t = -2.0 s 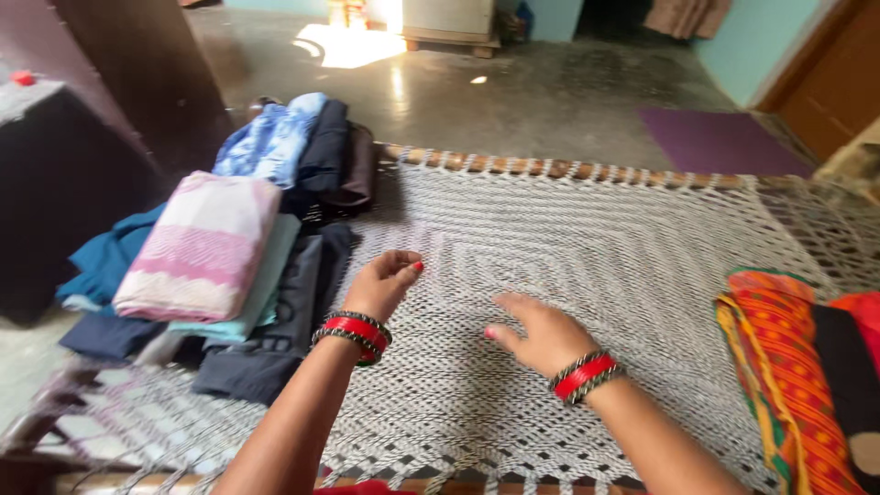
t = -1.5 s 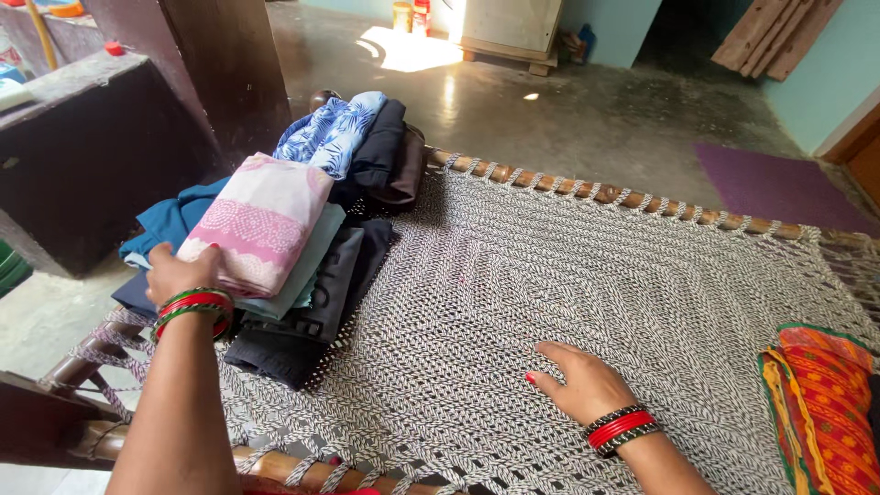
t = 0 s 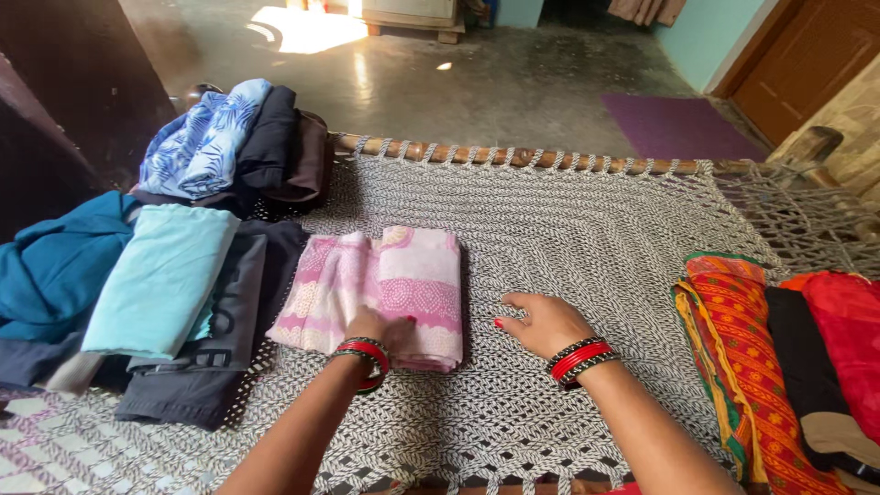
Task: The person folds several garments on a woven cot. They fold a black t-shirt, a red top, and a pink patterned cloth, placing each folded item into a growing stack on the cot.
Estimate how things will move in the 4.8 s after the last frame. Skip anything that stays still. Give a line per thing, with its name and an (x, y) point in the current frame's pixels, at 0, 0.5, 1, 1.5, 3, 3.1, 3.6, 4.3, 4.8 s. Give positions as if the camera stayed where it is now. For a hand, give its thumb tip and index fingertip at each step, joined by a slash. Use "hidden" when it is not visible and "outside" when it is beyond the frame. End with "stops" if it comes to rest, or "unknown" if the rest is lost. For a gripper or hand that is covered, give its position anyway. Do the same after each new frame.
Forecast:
pink and white patterned cloth: (374, 294) (446, 295) (452, 292) (466, 294) (457, 258) (457, 258) (427, 320) (503, 27) (460, 290)
left hand: (410, 316)/(394, 315) (439, 357)/(440, 331) (397, 337)/(392, 304) (392, 338)/(387, 305) (182, 201)/(194, 156) (171, 199)/(183, 156) (224, 297)/(207, 299) (132, 23)/outside (308, 341)/(304, 320)
right hand: (497, 320)/(505, 297) (532, 296)/(537, 283) (532, 351)/(536, 313) (549, 289)/(555, 247) (727, 250)/(738, 227) (740, 251)/(750, 229) (680, 307)/(667, 316) outside (637, 298)/(634, 278)

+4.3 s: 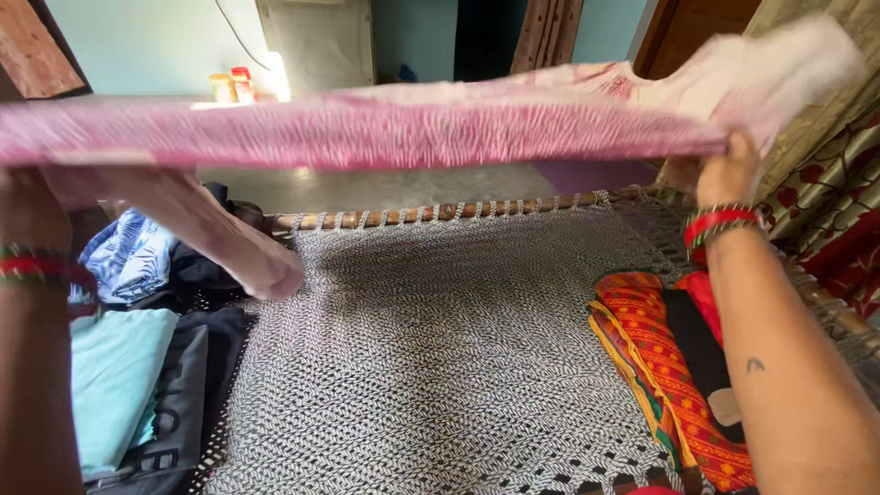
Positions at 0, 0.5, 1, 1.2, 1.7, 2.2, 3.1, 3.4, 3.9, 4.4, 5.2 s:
pink and white patterned cloth: (399, 131) (414, 343) (415, 332) (409, 341) (407, 343) (430, 331) (439, 391) (448, 389) (448, 390) (446, 408) (422, 167)
left hand: (74, 162)/(62, 144) (272, 428)/(266, 407) (245, 366)/(235, 364) (228, 355)/(217, 354) (267, 395)/(248, 368) (202, 328)/(202, 307) (252, 429)/(251, 368) (265, 435)/(267, 426) (261, 463)/(265, 456) (268, 488)/(280, 492) (68, 247)/(50, 220)
right hand: (715, 150)/(707, 134) (574, 321)/(569, 304) (492, 407)/(482, 388) (495, 360)/(489, 356) (509, 354)/(505, 314) (732, 266)/(722, 260) (544, 371)/(537, 339) (549, 384)/(535, 383) (545, 356)/(542, 347) (548, 411)/(539, 414) (811, 155)/(795, 153)

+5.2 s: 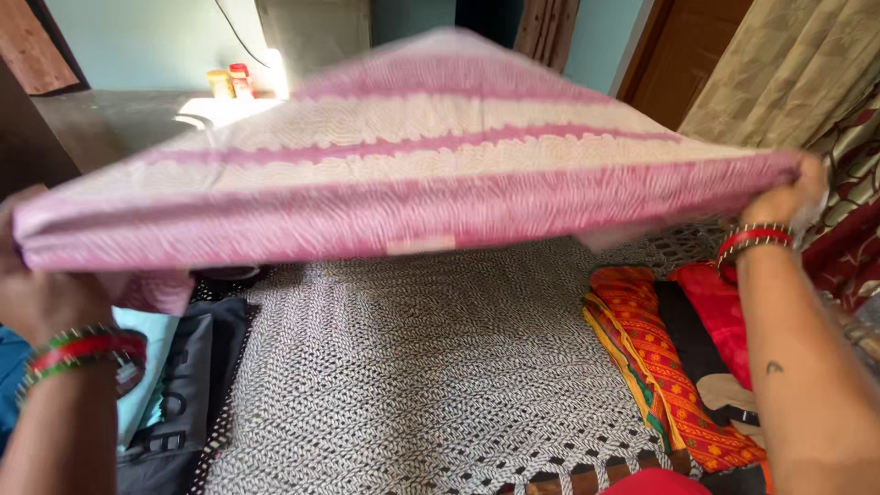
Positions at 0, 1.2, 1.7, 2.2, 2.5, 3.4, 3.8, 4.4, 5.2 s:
pink and white patterned cloth: (426, 158) (472, 296) (474, 290) (474, 296) (473, 300) (513, 303) (507, 298) (486, 303) (503, 292)
left hand: (67, 233)/(50, 205) (370, 351)/(368, 334) (389, 361)/(390, 346) (327, 326)/(309, 338) (326, 326)/(336, 328) (424, 429)/(426, 429) (407, 365)/(412, 397) (279, 304)/(297, 328) (404, 339)/(410, 330)
right hand: (812, 152)/(796, 150) (407, 352)/(397, 344) (416, 361)/(403, 337) (389, 475)/(372, 474) outside (434, 391)/(458, 383) (422, 366)/(419, 365) (397, 481)/(400, 480) (433, 337)/(428, 324)

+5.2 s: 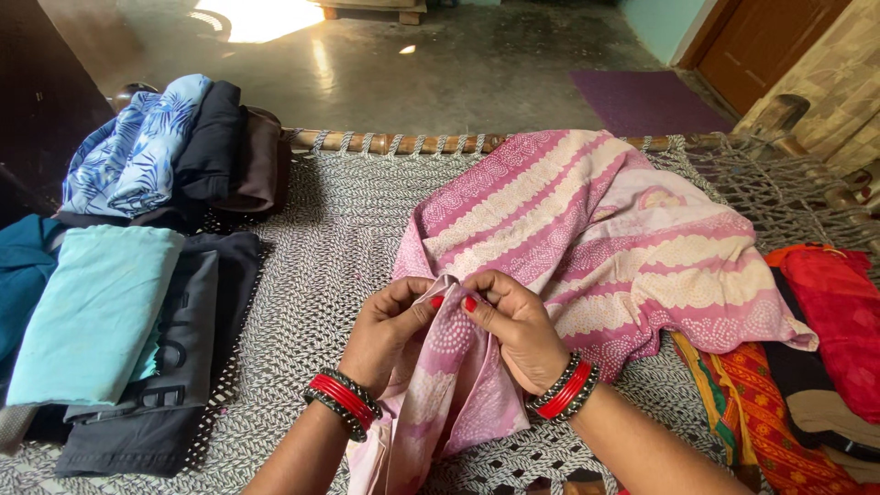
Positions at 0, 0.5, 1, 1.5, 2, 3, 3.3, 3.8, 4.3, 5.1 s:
pink and white patterned cloth: (564, 261) (563, 264) (558, 266) (499, 253) (462, 273) (443, 274) (534, 268) (549, 271) (552, 269) (514, 256)
left hand: (434, 305)/(441, 293) (445, 308)/(446, 301) (319, 251)/(328, 230) (136, 230)/(117, 216) (148, 254)/(137, 253) (57, 213)/(41, 217) (323, 262)/(324, 216) (433, 319)/(431, 288) (377, 285)/(377, 274) (371, 371)/(391, 327)
right hand: (469, 306)/(464, 290) (463, 306)/(462, 290) (486, 299)/(482, 285) (521, 251)/(515, 239) (477, 234)/(461, 188) (540, 242)/(539, 236) (462, 286)/(469, 287) (433, 307)/(437, 297) (485, 304)/(479, 292) (498, 289)/(477, 262)

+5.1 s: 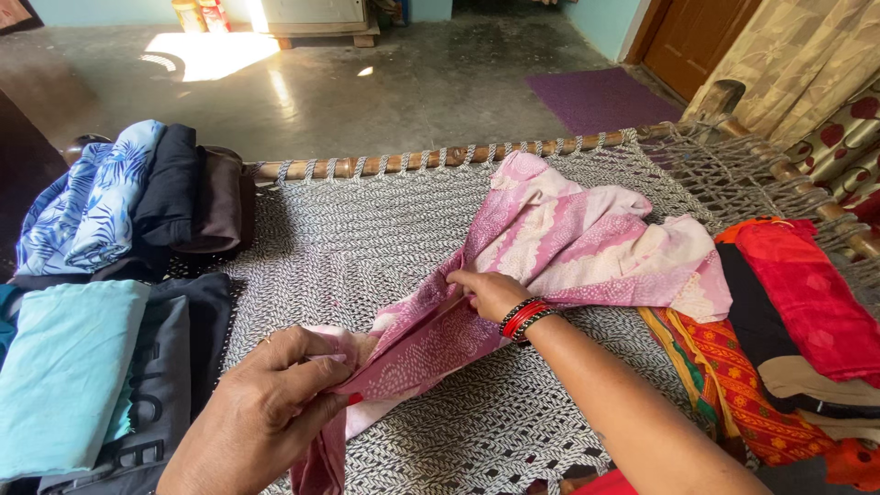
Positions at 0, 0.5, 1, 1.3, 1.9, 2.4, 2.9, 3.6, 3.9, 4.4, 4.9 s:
pink and white patterned cloth: (481, 268) (439, 288) (377, 310) (411, 333) (398, 321) (419, 353) (403, 366) (402, 343) stops
left hand: (343, 408)/(359, 360) (274, 315)/(270, 295) (109, 301)/(89, 301) (359, 361)/(345, 301) (350, 335)/(344, 318) (444, 475)/(443, 460) (434, 479)/(442, 464) (320, 360)/(316, 345) (324, 365)/(323, 346) (327, 367)/(322, 350) (313, 342)/(305, 330)
right hand: (474, 301)/(450, 277) (543, 214)/(538, 204) (498, 267)/(503, 266) (400, 329)/(416, 322) (514, 290)/(494, 270) (586, 253)/(580, 254) (484, 312)/(473, 305) (558, 339)/(548, 320) (514, 335)/(511, 318) (512, 358)/(499, 345) (505, 364)/(500, 347)

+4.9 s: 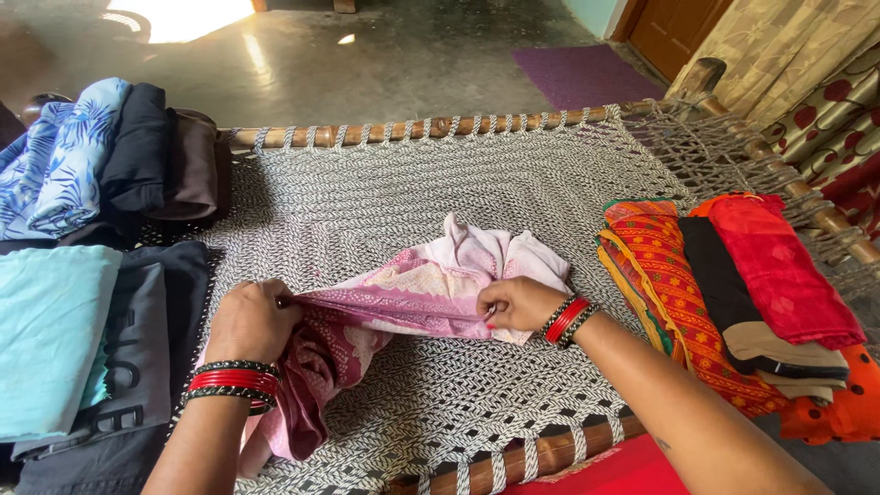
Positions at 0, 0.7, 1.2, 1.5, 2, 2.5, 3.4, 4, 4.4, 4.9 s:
pink and white patterned cloth: (385, 309) (375, 295) (354, 298) (377, 322) (383, 344) (384, 347) (388, 351) (386, 348) (379, 334) (369, 313)
left hand: (295, 309)/(287, 298) (271, 271)/(264, 257) (166, 250)/(155, 233) (296, 282)/(290, 238) (387, 284)/(385, 262) (390, 286)/(383, 275) (421, 293)/(391, 304) (427, 308)/(412, 275) (370, 259)/(347, 259) (334, 240)/(314, 252)
right hand: (486, 331)/(482, 314) (526, 236)/(521, 222) (517, 234)/(510, 219) (463, 271)/(457, 257) (445, 293)/(436, 275) (457, 323)/(440, 299) (451, 284)/(445, 284) (436, 290)/(433, 268) (460, 319)/(446, 278) (483, 263)/(476, 256)

